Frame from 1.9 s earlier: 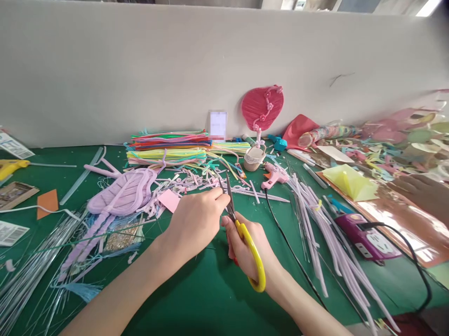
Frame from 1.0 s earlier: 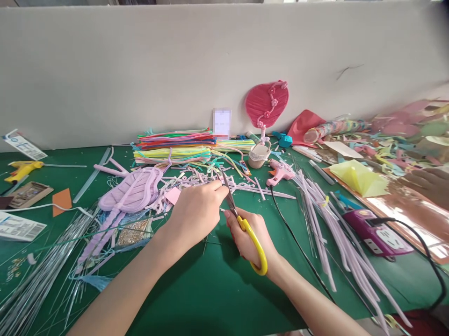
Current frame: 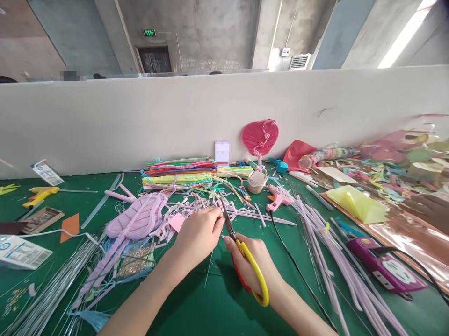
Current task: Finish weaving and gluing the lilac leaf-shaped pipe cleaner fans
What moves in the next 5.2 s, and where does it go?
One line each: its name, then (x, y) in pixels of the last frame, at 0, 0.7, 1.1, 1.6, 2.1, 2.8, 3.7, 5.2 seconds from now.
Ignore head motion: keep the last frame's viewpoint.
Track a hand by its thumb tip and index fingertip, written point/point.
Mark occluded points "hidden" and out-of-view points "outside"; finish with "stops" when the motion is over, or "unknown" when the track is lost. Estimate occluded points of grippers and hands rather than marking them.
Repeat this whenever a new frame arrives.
scissors with red and yellow handles: (239, 249) (241, 247) (240, 247) (240, 248) (248, 250) (245, 255) (242, 250) (243, 240)
bunch of green floral wires: hidden (224, 226) (223, 223) (225, 218) (234, 221) (233, 227) (231, 225) (230, 217)
left hand: (220, 218)/(222, 225) (228, 218)/(225, 227) (227, 218)/(226, 227) (227, 213)/(225, 226) (233, 221)/(231, 235) (229, 227)/(229, 241) (226, 225)/(221, 239) (230, 217)/(228, 227)
right hand: (225, 236)/(236, 255) (229, 234)/(231, 254) (226, 236)/(233, 254) (226, 254)/(232, 237) (246, 270)/(229, 240) (242, 269)/(233, 255) (232, 236)/(238, 258) (235, 226)/(238, 251)

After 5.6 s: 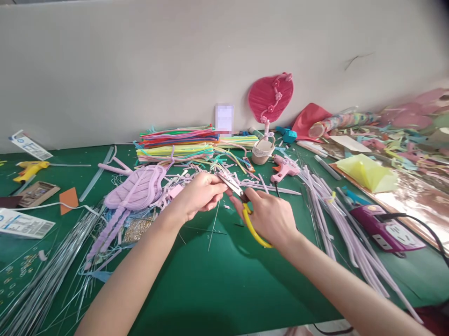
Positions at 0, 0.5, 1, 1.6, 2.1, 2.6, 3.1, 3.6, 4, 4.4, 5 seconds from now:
scissors with red and yellow handles: (246, 204) (259, 200) (250, 197) (260, 200) (267, 199) (252, 230) (256, 232) stops
bunch of green floral wires: (227, 189) (232, 181) (228, 186) (230, 180) (219, 181) (230, 193) (236, 198) (241, 195) (241, 196) (242, 197) (239, 196)
left hand: (227, 187)/(230, 195) (234, 177)/(233, 189) (226, 183)/(224, 198) (229, 178)/(226, 193) (218, 180)/(213, 197) (228, 196)/(231, 205) (233, 198)/(230, 215) (238, 198)/(233, 215) (240, 199)/(231, 218) (240, 199)/(232, 219) (236, 200)/(223, 217)
right hand: (233, 198)/(246, 202) (247, 180)/(249, 213) (237, 192)/(250, 194) (247, 179)/(248, 210) (247, 196)/(261, 204) (246, 236)/(256, 228) (251, 194)/(246, 199) (245, 190)/(240, 191) (244, 193)/(238, 197) (245, 196)/(234, 195) (240, 193)/(237, 197)

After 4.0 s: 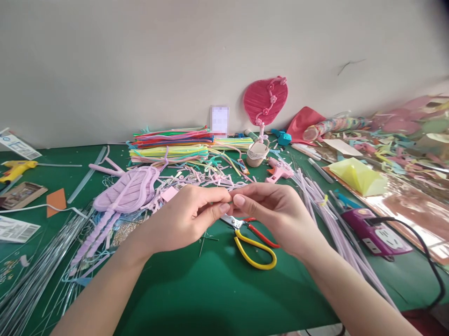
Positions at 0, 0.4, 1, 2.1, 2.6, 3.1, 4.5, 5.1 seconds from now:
bunch of green floral wires: (231, 202) (232, 202) (228, 202) hidden hidden (205, 208) (207, 156) (193, 170)
green floral wire: hidden hidden hidden hidden hidden (344, 115) (223, 161) hidden
left hand: (229, 204)/(220, 224) (230, 204)/(221, 225) (226, 206)/(212, 223) (259, 222)/(259, 231) (288, 204)/(296, 198) (207, 202)/(199, 211) (214, 161)/(205, 163) (205, 175)/(204, 170)
right hand: (233, 199)/(227, 202) (233, 202)/(223, 201) (229, 199)/(227, 202) (339, 192)/(342, 196) unknown

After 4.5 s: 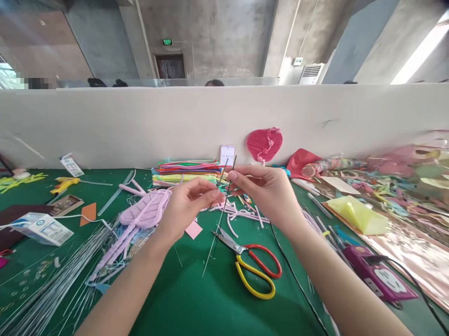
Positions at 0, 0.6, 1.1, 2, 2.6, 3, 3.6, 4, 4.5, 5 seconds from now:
bunch of green floral wires: (218, 187) (208, 195) (211, 193) (221, 199) (221, 199) (219, 198) (219, 197) (215, 202) stops
green floral wire: hidden hidden hidden hidden hidden hidden (297, 159) (216, 196) hidden hidden
left hand: (222, 191)/(216, 191) (216, 199)/(214, 196) (216, 198)/(216, 198) (228, 204)/(225, 203) (227, 203)/(225, 201) (226, 201)/(223, 201) (227, 201)/(225, 202) (221, 201)/(220, 204) (221, 203)/(219, 206) (223, 209)/(222, 209)
right hand: (228, 174)/(225, 177) (207, 175)/(206, 179) (209, 182)/(208, 180) (310, 205)/(312, 203) (301, 186)/(302, 185) unknown

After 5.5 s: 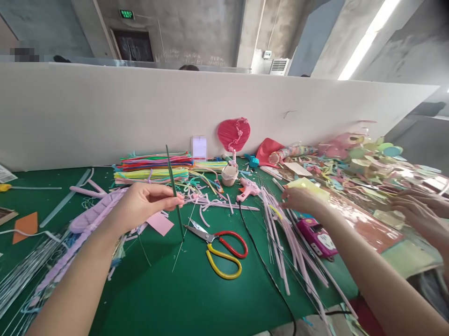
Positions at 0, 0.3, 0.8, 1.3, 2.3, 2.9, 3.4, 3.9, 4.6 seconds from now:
bunch of green floral wires: (175, 194) (176, 192) (177, 192) (179, 193) (179, 192) (179, 192) (193, 200) (204, 209) (160, 196)
green floral wire: hidden hidden hidden hidden hidden hidden hidden (299, 200) (154, 186)
bundle of long lilac pipe cleaners: (289, 233) (289, 233) (289, 233) (293, 247) (294, 247) (297, 242) (302, 238) stops
left hand: (185, 202)/(182, 203) (184, 201)/(182, 201) (186, 202)/(184, 203) (188, 203)/(186, 203) (187, 202)/(185, 204) (188, 203)/(185, 202) (202, 212)/(198, 210) (211, 217)/(209, 216) (166, 195)/(163, 204)
right hand: (280, 204)/(282, 200) (280, 214)/(277, 204) (284, 213)/(281, 202) (273, 223)/(272, 221) (282, 241)/(288, 244) (290, 237)/(294, 245) (273, 238)/(268, 234) (321, 178)/(312, 171) (144, 153)/(146, 159)

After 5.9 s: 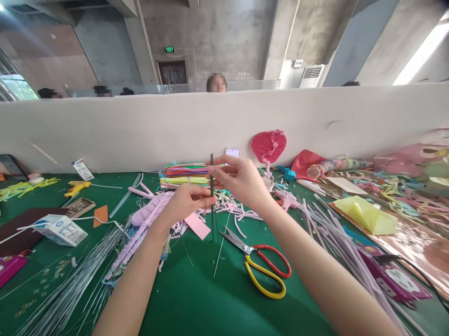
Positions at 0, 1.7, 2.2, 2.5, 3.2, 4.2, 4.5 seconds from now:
bunch of green floral wires: (212, 196) outside (277, 213) (230, 227) (231, 227) hidden hidden
bundle of long lilac pipe cleaners: (337, 250) (359, 254) (330, 250) stops
left hand: (219, 200)/(215, 202) (370, 228)/(345, 226) (267, 239)/(269, 257) (212, 256)/(211, 277) (216, 251)/(213, 271) unknown
right hand: (207, 168)/(205, 167) outside (302, 174)/(304, 180) (249, 195)/(254, 200) (243, 200)/(239, 212) unknown

